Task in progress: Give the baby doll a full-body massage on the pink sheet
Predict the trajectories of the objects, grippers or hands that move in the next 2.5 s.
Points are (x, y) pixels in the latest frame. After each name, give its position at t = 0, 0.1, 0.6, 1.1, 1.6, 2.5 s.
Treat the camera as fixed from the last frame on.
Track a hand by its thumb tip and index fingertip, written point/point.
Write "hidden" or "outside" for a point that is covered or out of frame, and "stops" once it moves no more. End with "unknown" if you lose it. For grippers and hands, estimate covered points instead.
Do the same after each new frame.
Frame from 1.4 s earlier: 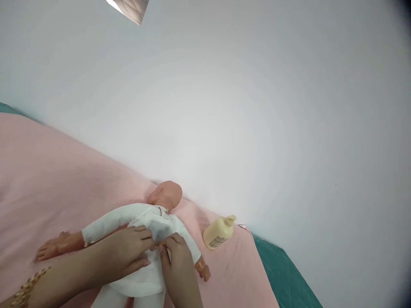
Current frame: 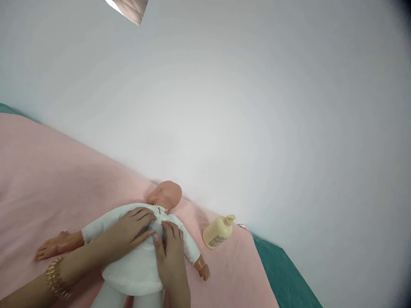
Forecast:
left hand: (150, 229)/(157, 223) (151, 229)/(156, 224) (152, 228)/(157, 222) (152, 227)/(157, 215) stops

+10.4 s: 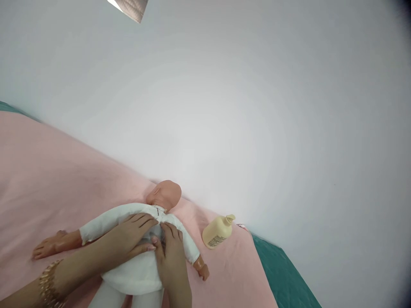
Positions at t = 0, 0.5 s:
right hand: (156, 237)/(158, 223) (162, 229)/(161, 220)

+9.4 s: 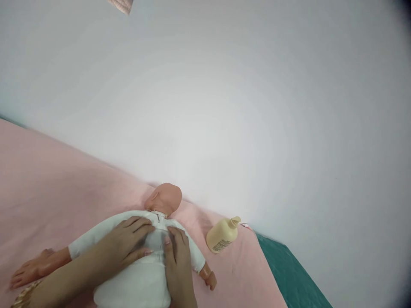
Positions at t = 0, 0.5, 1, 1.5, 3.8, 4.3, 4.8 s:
left hand: (149, 248)/(156, 231) (148, 239)/(155, 227) (148, 240)/(155, 222) (148, 241)/(156, 222) unknown
right hand: (168, 238)/(164, 230) (162, 241)/(162, 227) (162, 241)/(162, 225) (160, 240)/(162, 223) (150, 293)/(139, 295) (158, 274)/(146, 281) (163, 251)/(154, 250)

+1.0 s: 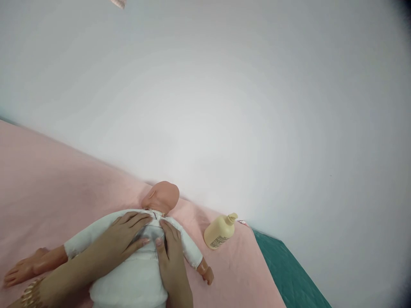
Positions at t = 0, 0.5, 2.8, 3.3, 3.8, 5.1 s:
right hand: (159, 237)/(160, 222) (157, 237)/(160, 220) (148, 288)/(137, 290) (156, 270)/(143, 277) (161, 247)/(152, 247) (160, 236)/(155, 225)

